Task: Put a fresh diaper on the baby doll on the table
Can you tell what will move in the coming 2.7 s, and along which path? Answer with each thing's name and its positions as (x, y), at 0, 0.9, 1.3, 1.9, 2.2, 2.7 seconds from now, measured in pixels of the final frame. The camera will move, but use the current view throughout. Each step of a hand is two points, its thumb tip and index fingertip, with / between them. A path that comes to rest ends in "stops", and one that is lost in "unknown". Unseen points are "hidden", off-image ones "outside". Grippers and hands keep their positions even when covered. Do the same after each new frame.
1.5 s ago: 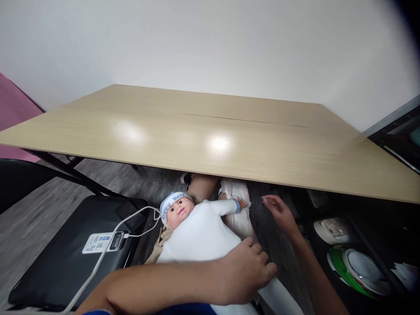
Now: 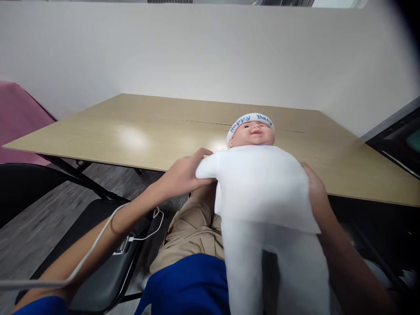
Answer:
baby doll in white outfit: (266, 206) (232, 158) (227, 140) (225, 117) (224, 109) (226, 111)
left hand: (215, 181)/(212, 159) (204, 157)/(201, 149) (203, 143)/(195, 140) (206, 124)/(199, 118) (200, 115)/(197, 109) (199, 118)/(197, 113)
right hand: (280, 178)/(282, 170) (260, 160)/(263, 159) (251, 148)/(256, 146) (247, 129)/(252, 126) (248, 122)/(254, 119) (252, 124)/(255, 118)

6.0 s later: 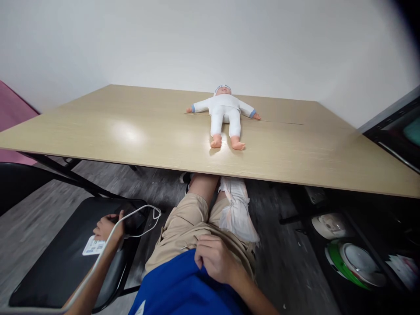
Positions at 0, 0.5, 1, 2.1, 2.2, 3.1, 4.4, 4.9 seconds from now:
baby doll in white outfit: (224, 107) (224, 107) (224, 107) (224, 107) (224, 107) (224, 107) (222, 92) (221, 89)
white diaper with orange print: (238, 208) (238, 208) (238, 211) (225, 188) (224, 186) (220, 167) (221, 143) (221, 134)
right hand: (203, 249)/(201, 268) (255, 208)/(257, 209) (244, 203)/(242, 208) (238, 189)/(243, 189) (240, 184)/(246, 179) (216, 172)/(210, 155) (213, 128)/(209, 123) unknown

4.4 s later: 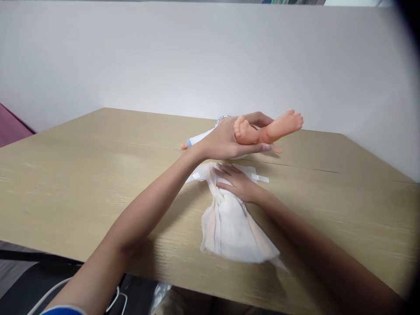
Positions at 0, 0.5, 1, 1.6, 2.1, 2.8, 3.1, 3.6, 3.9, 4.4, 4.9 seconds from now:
baby doll in white outfit: (233, 136) (231, 133) (230, 145) (229, 147) (229, 148) (229, 148) (229, 148) (229, 148) (229, 147) (228, 165) (228, 166)
white diaper with orange print: (230, 208) (230, 195) (230, 182) (230, 182) (230, 182) (230, 182) (231, 182) (233, 157) (229, 152) (228, 173) (229, 178)
left hand: (270, 150)/(275, 132) (265, 146)/(270, 130) (260, 184)/(265, 165) (200, 202)/(215, 185) (191, 195)/(217, 187) (219, 206)/(220, 188) (217, 191)/(217, 189) (222, 141)/(216, 147) (220, 133)/(216, 138) (219, 149)/(216, 157) (244, 158)/(242, 157)

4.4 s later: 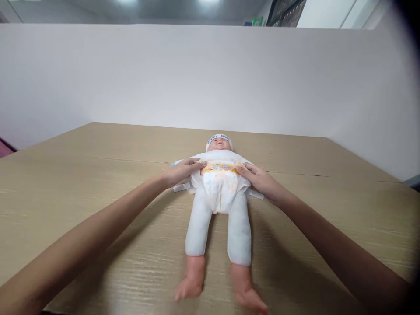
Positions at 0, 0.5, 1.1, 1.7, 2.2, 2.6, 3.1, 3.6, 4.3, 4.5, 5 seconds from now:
left hand: (209, 162)/(207, 169) (234, 170)/(233, 168) (245, 186)/(239, 173) (241, 185)/(239, 162) (241, 184)/(238, 160) (188, 182)/(186, 173) (184, 187)/(176, 188) (204, 170)/(197, 177) (206, 173)/(204, 169) (206, 178)/(202, 167) (202, 172)/(200, 165)
right hand: (235, 166)/(233, 170) (255, 187)/(261, 191) (255, 188)/(266, 198) (229, 166)/(233, 172) (238, 192)/(230, 171) (230, 187)/(224, 174) (205, 174)/(211, 173) (204, 175)/(212, 174) (210, 166)/(221, 173) (211, 167)/(223, 172) (213, 163)/(218, 158)

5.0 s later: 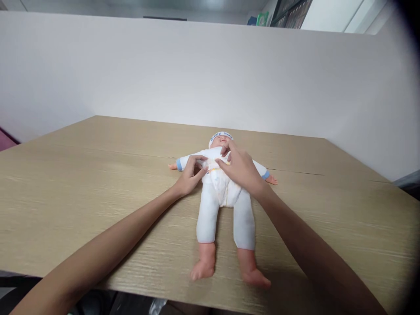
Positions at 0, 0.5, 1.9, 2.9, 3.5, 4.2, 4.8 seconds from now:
left hand: (207, 167)/(206, 160) (209, 182)/(220, 168) (215, 191)/(224, 180) (224, 205)/(213, 206) (222, 203)/(212, 205) (220, 200)/(216, 199) (220, 198)/(213, 189)
right hand: (219, 159)/(223, 154) (244, 188)/(241, 169) (242, 199)/(235, 181) (232, 206)/(240, 211) (231, 209)/(236, 211) (232, 212)/(230, 203) (233, 202)/(236, 198)

